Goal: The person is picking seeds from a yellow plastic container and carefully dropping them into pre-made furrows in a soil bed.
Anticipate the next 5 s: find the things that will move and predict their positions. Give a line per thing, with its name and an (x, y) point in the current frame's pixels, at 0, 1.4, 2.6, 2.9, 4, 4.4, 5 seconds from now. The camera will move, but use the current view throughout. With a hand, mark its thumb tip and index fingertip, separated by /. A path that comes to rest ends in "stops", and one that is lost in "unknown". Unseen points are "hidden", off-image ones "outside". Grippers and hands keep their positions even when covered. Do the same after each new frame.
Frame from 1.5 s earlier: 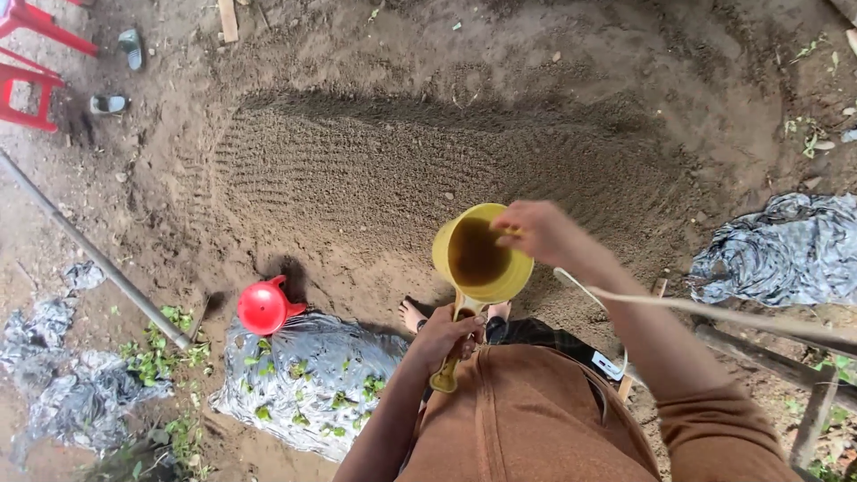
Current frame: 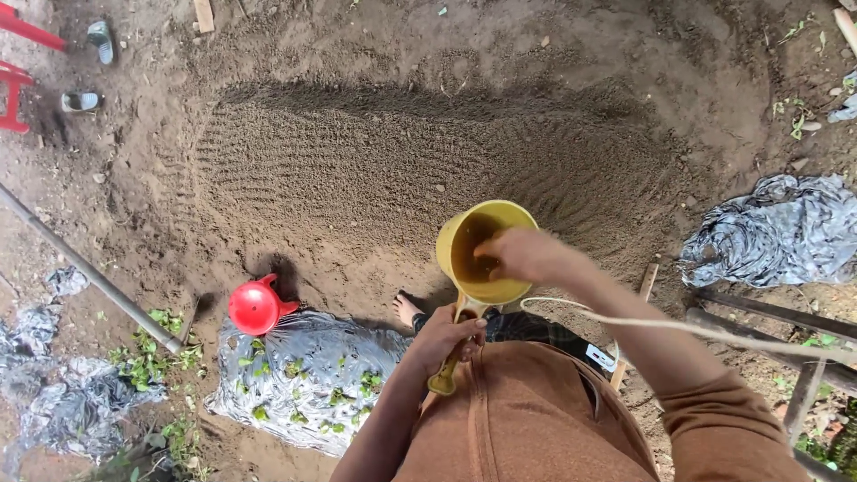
yellow plastic scoop with handle: (483, 258) (470, 250) (463, 247) (474, 251) (393, 250) (395, 261) (355, 241)
left hand: (485, 320)/(480, 323) (466, 309)/(462, 311) (464, 308)/(459, 303) (465, 310)/(456, 307) (366, 303)/(358, 308) (364, 310)/(362, 309) (335, 295)/(333, 296)
right hand: (493, 273)/(481, 256) (674, 141)/(670, 141) (584, 255)/(586, 263) (554, 258)/(551, 236) (619, 226)/(628, 214) (400, 262)/(403, 262) (438, 162)/(434, 150)

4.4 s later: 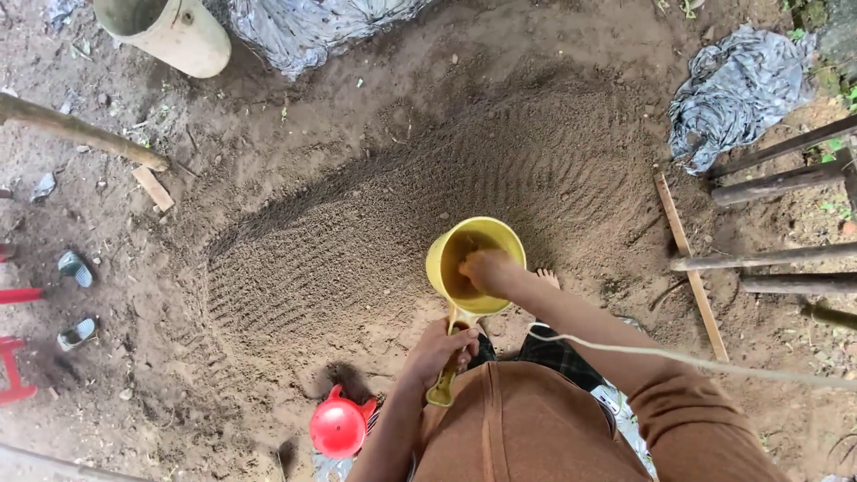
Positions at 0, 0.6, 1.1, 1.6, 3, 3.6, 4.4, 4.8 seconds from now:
yellow plastic scoop with handle: (474, 273) (425, 280) (432, 283) (420, 288) (425, 261) (445, 233) (454, 231) (425, 239)
left hand: (475, 332)/(470, 334) (437, 338)/(435, 341) (444, 342)/(441, 345) (435, 345)/(433, 347) (443, 317)/(438, 323) (468, 290)/(463, 293) (479, 285)/(476, 288) (459, 294)/(457, 295)
right hand: (470, 280)/(472, 278) (487, 146)/(478, 140) (434, 299)/(434, 295) (448, 211)/(443, 207) (485, 172)/(475, 157) (456, 227)/(444, 224) (463, 243)/(462, 242) (449, 183)/(436, 181)

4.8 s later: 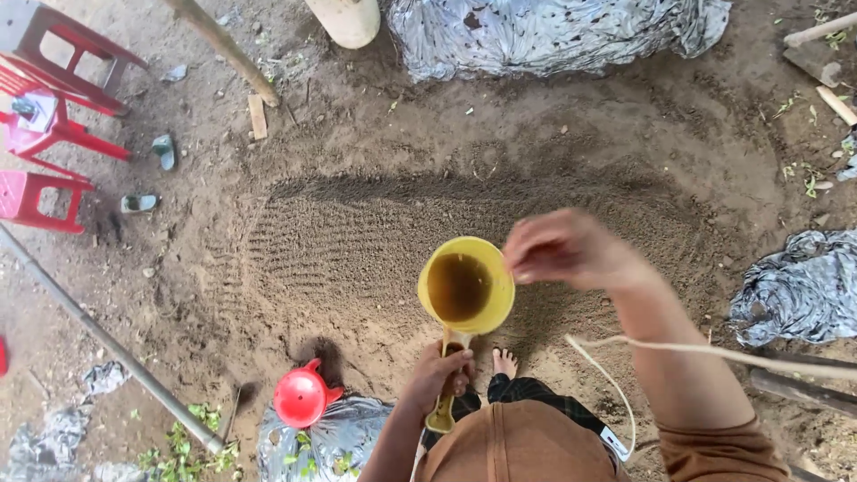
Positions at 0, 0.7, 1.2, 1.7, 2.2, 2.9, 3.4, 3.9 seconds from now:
yellow plastic scoop with handle: (465, 292) (440, 262) (434, 243) (390, 232) (365, 230) (347, 232) (349, 244) (365, 248)
left hand: (471, 356)/(468, 354) (478, 306)/(479, 305) (437, 258)/(446, 252) (399, 241)/(415, 237) (238, 187)/(248, 175) (223, 192)/(218, 167) (371, 258)/(382, 256) (173, 210)/(173, 200)
right hand: (514, 276)/(504, 270) (459, 368)/(456, 346) (459, 341)/(460, 327) (412, 331)/(415, 323) (372, 328)/(376, 324) (351, 328)/(357, 322) (352, 340)/(358, 332) (367, 346)/(370, 336)

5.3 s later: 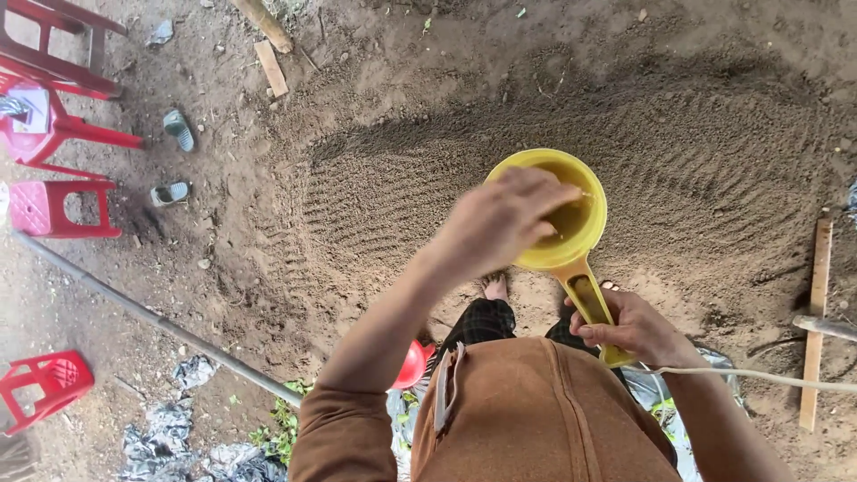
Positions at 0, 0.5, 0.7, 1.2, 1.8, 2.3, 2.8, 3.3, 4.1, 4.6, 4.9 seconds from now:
yellow plastic scoop with handle: (549, 218) (567, 207) (567, 208) (566, 218) (607, 210) (598, 216) (590, 219) (603, 215) (585, 228) (636, 224) (653, 232)
left hand: (540, 223)/(571, 191) (305, 103)/(300, 90) (415, 174)/(409, 138) (565, 238)/(569, 233) (468, 133)/(472, 107) (593, 234)/(594, 218) (595, 242)/(620, 220) (402, 119)/(409, 114) (570, 246)/(572, 250) (581, 127)/(580, 132) (561, 117)/(562, 115)
right hand: (574, 335)/(572, 321) (587, 328)/(583, 315) (586, 329)/(583, 315) (587, 338)/(583, 321) (607, 335)/(602, 319) (604, 338)/(601, 325) (603, 340)/(599, 327) (606, 332)/(601, 320) (600, 346)/(597, 335) (625, 353)/(620, 341) (632, 353)/(628, 343)

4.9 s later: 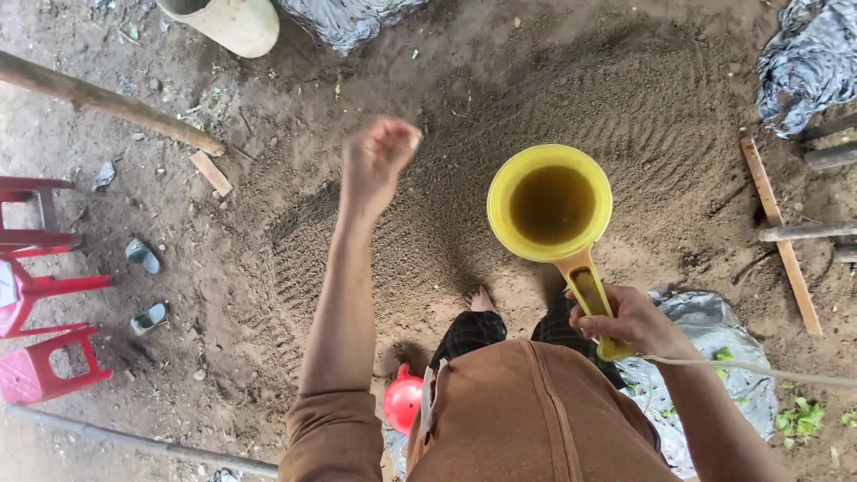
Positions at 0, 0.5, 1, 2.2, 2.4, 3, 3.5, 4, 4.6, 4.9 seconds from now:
yellow plastic scoop with handle: (553, 212) (526, 207) (486, 202) (435, 256) (432, 262) (478, 246) (465, 258) (473, 264) (452, 272) (411, 321)
left hand: (420, 148)/(421, 146) (576, 287)/(580, 263) (542, 261)/(534, 243) (491, 298)/(486, 296) (488, 302)/(485, 304) (530, 290)/(525, 294) (520, 299)/(513, 309) (527, 303)/(522, 311) (510, 311)/(506, 315) (462, 348)/(461, 355)
right hand: (576, 325)/(572, 317) (559, 323)/(553, 312) (558, 263)/(545, 253) (452, 154)/(433, 145) (470, 109)/(447, 92) (489, 269)/(479, 260) (497, 118)/(493, 120) (501, 171)/(487, 167) (449, 264)/(431, 266) (444, 236)/(439, 237)

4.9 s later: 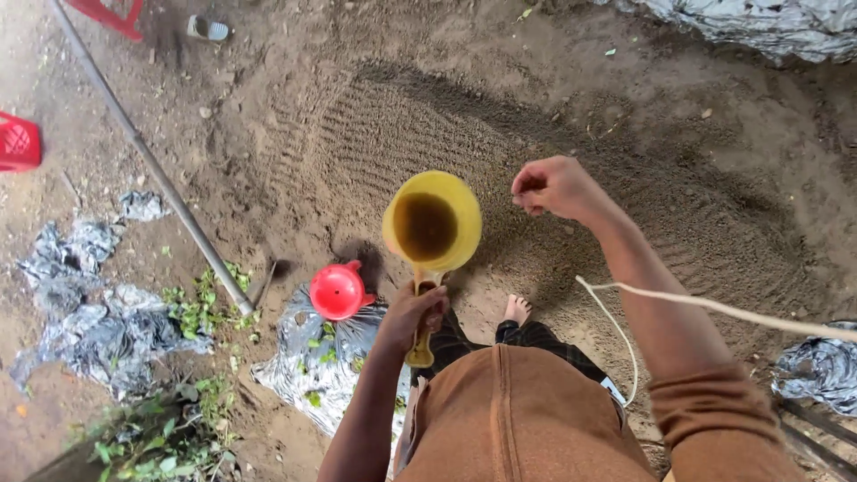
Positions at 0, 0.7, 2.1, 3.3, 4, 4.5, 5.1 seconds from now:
yellow plastic scoop with handle: (431, 229) (426, 219) (405, 213) (498, 241) (526, 243) (573, 253) (486, 235)
left hand: (447, 285)/(438, 289) (419, 279)/(415, 279) (387, 272)/(382, 270) (464, 294)/(458, 290) (502, 300)/(492, 299) (557, 317)/(547, 315) (492, 301)/(486, 301)
right hand: (527, 197)/(524, 193) (429, 226)/(426, 216) (399, 211)/(396, 193) (497, 247)/(500, 233) (593, 237)/(593, 216) (562, 269)/(559, 256) (597, 230)/(591, 210)

